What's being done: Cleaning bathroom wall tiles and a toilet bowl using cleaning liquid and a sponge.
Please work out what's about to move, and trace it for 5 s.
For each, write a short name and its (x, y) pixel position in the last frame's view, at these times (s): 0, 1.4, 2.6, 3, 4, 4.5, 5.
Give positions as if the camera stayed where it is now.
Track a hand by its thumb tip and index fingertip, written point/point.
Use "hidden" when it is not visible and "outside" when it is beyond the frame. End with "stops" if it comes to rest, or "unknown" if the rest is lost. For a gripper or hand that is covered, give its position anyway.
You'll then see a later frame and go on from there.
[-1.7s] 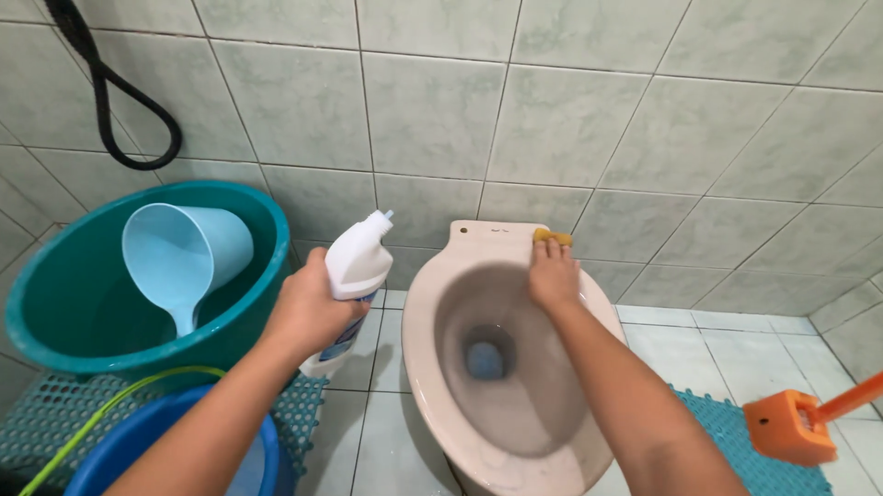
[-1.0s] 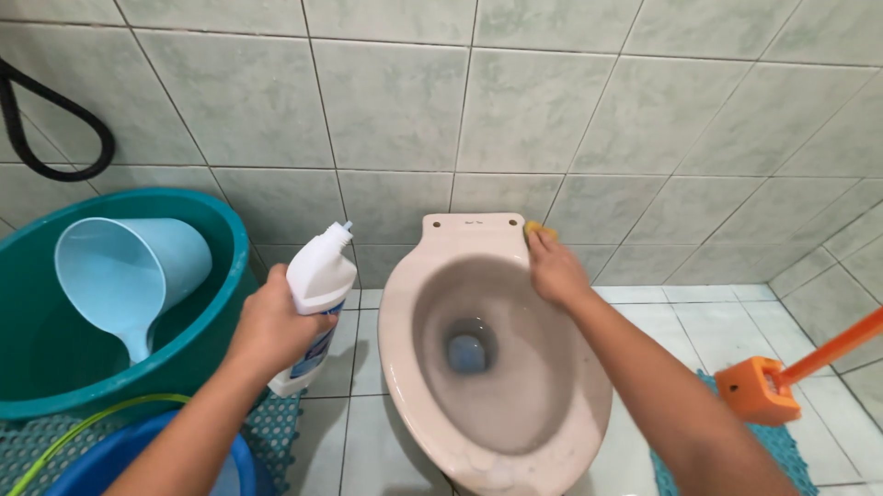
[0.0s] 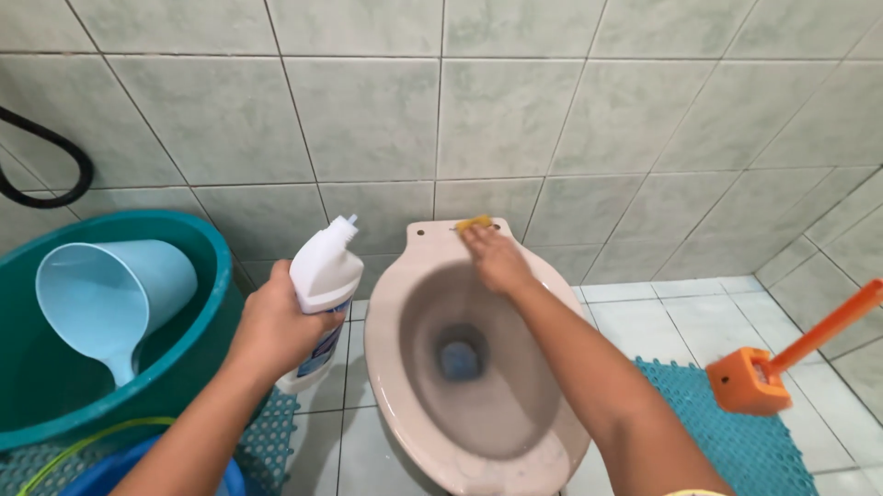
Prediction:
white toilet cleaner bottle: (322, 299) (495, 211) (491, 239) (503, 277) (394, 409) outside outside
yellow sponge: (475, 225) (590, 274) (524, 229) (527, 232) (561, 296) (546, 398) (386, 452)
left hand: (339, 315)/(306, 277) (498, 237)/(477, 202) (507, 264)/(468, 232) (523, 303)/(480, 271) (419, 444)/(369, 408) outside/(316, 487) outside
right hand: (483, 256)/(471, 228) (581, 311)/(579, 276) (526, 263)/(511, 236) (526, 267)/(514, 238) (576, 331)/(551, 307) (562, 437)/(540, 405) outside/(375, 467)

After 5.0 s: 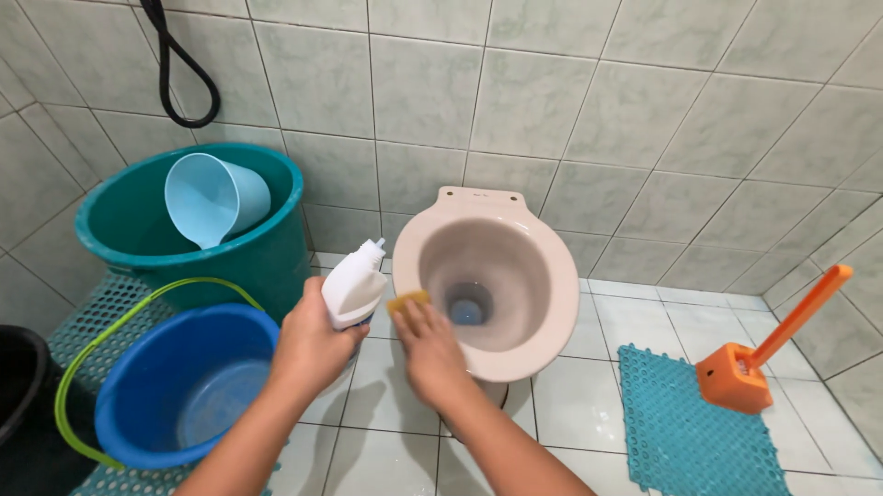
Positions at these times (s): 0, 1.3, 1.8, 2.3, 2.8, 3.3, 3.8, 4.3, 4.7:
white toilet cleaner bottle: (348, 303) (377, 303) (395, 303) (404, 308) (398, 298) (390, 300) (396, 291) (364, 296) (349, 315)
yellow sponge: (408, 302) (580, 303) (521, 393) (549, 364) (580, 330) hidden hidden hidden hidden
left hand: (366, 326)/(335, 288) (397, 321)/(365, 284) (416, 320)/(377, 285) (427, 322)/(384, 289) (422, 315)/(379, 280) (408, 316)/(368, 272) (417, 307)/(379, 263) (386, 313)/(349, 262) (370, 333)/(331, 286)
right hand: (418, 349)/(399, 312) (571, 331)/(577, 306) (547, 381)/(526, 372) (546, 374)/(520, 354) (584, 352)/(578, 328) (552, 313)/(532, 305) (490, 384)/(493, 361) (492, 369)/(494, 357) (478, 411)/(494, 381)

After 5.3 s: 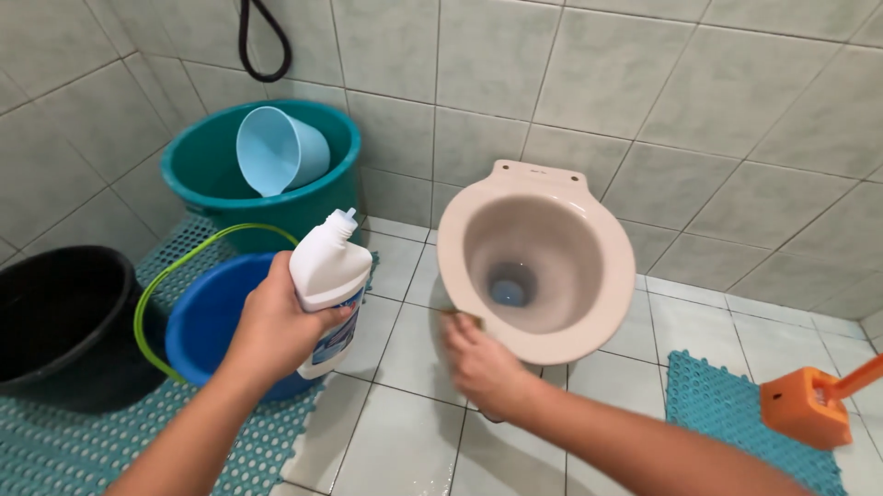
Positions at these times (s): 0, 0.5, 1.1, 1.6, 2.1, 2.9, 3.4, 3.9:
white toilet cleaner bottle: (330, 292) (318, 300) (321, 308) (314, 303) (317, 301) (291, 309) (269, 317) (266, 313)
yellow sponge: (462, 318) (468, 343) (473, 365) hidden hidden (423, 321) (457, 195) hidden
left hand: (352, 310)/(314, 269) (340, 316)/(303, 277) (340, 321)/(305, 285) (335, 311)/(300, 284) (339, 311)/(306, 284) (313, 318)/(276, 284) (291, 323)/(254, 296) (286, 320)/(252, 291)
right hand: (475, 385)/(472, 357) (488, 331)/(469, 308) (497, 411)/(474, 378) (481, 344)/(479, 322) (494, 319)/(494, 300) (437, 379)/(439, 361) (430, 235)/(435, 214) (447, 280)/(451, 267)

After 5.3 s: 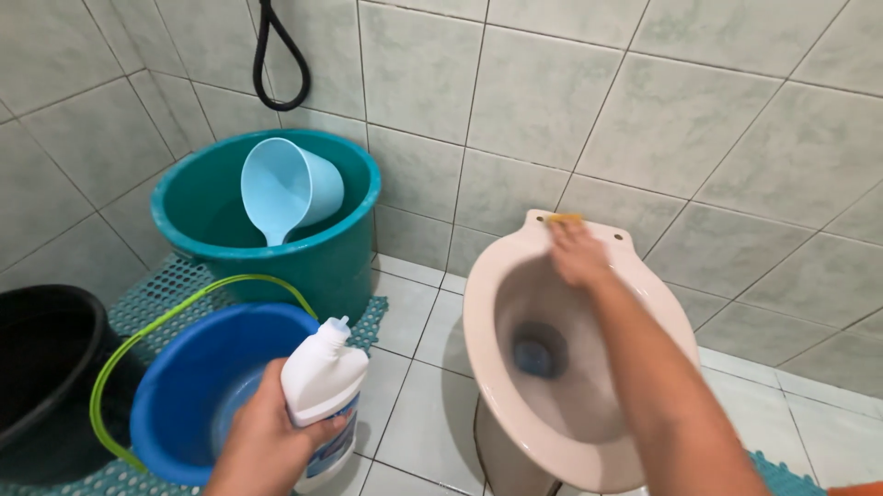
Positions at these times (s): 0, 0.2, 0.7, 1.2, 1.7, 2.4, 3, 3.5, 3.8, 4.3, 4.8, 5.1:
white toilet cleaner bottle: (324, 401) (328, 406) (320, 429) (325, 441) (378, 445) (385, 428) (408, 371) (459, 353) (459, 334) (388, 271) (373, 318) (352, 322)
yellow sponge: (563, 220) (630, 244) (533, 399) (474, 371) (465, 340) (460, 324) (661, 423) (642, 405) (640, 404) (572, 448) (467, 308) (467, 348)
left hand: (347, 414)/(315, 363) (351, 418)/(318, 364) (347, 443)/(306, 390) (347, 468)/(309, 411) (398, 478)/(365, 413) (407, 451)/(371, 392) (425, 385)/(452, 356) (506, 385)/(518, 364) (502, 368)/(516, 345) (427, 294)/(441, 264) (395, 329)/(367, 279) (374, 335)/(339, 288)
right hand: (555, 255)/(553, 233) (629, 276)/(618, 246) (565, 444)/(538, 397) (499, 424)/(469, 383) (477, 384)/(459, 350) (470, 360)/(454, 332) (689, 474)/(654, 429) (668, 445)/(638, 410) (665, 444)/(637, 409) outside/(572, 464) (476, 347)/(459, 313) (488, 393)/(465, 358)

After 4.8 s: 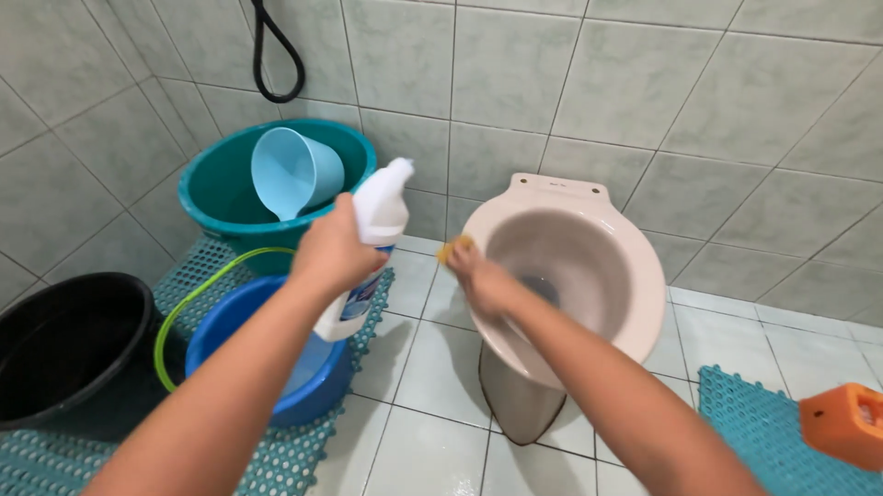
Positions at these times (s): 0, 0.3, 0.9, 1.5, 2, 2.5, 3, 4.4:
white toilet cleaner bottle: (363, 251) (344, 253) (352, 251) (365, 261) (367, 274) (352, 299) (353, 299) (355, 292)
yellow sponge: (455, 249) (455, 281) (507, 186) (570, 181) (581, 333) (493, 243) hidden (452, 314)
left hand: (383, 259)/(354, 217) (365, 264)/(330, 225) (370, 265)/(339, 230) (386, 273)/(354, 242) (386, 288)/(354, 249) (370, 314)/(334, 275) (371, 318)/(338, 272) (376, 308)/(343, 266)
right hand: (466, 283)/(449, 255) (476, 318)/(455, 290) (509, 210)/(507, 187) (570, 207)/(563, 180) (596, 332)/(573, 341) (488, 227)/(479, 239) (602, 303)/(605, 292) (483, 333)/(453, 309)

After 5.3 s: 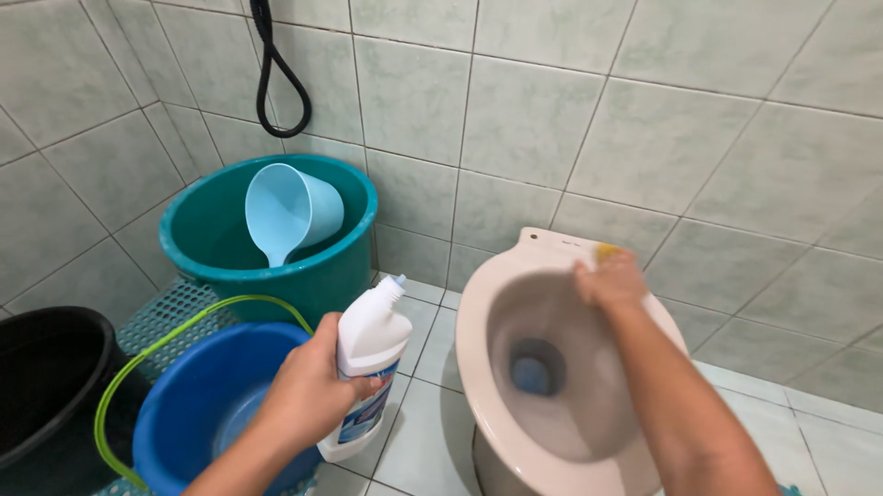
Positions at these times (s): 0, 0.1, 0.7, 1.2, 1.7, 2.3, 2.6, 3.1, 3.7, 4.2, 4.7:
white toilet cleaner bottle: (364, 365) (365, 364) (371, 363) (375, 368) (374, 393) (351, 449) (341, 459) (337, 458) (339, 446) (336, 426) (341, 418)
yellow sponge: (608, 252) (558, 244) (552, 234) (597, 236) (652, 294) (593, 436) (490, 427) (449, 361) (448, 313) (467, 312) (536, 275)
left hand: (386, 379)/(358, 331) (387, 377)/(358, 331) (393, 376)/(364, 331) (398, 378)/(367, 334) (388, 416)/(357, 367) (371, 474)/(334, 413) (360, 485)/(325, 423) (354, 488)/(322, 423) (353, 473)/(321, 413) (356, 446)/(331, 383) (361, 437)/(337, 371)
right hand: (574, 261)/(613, 251) (537, 260)/(562, 242) (536, 253)/(552, 232) (580, 248)/(586, 229) (635, 314)/(639, 284) (602, 492)/(590, 432) outside/(478, 437) (446, 408)/(440, 368) (433, 347)/(432, 316) (437, 348)/(459, 309) (523, 253)/(521, 264)

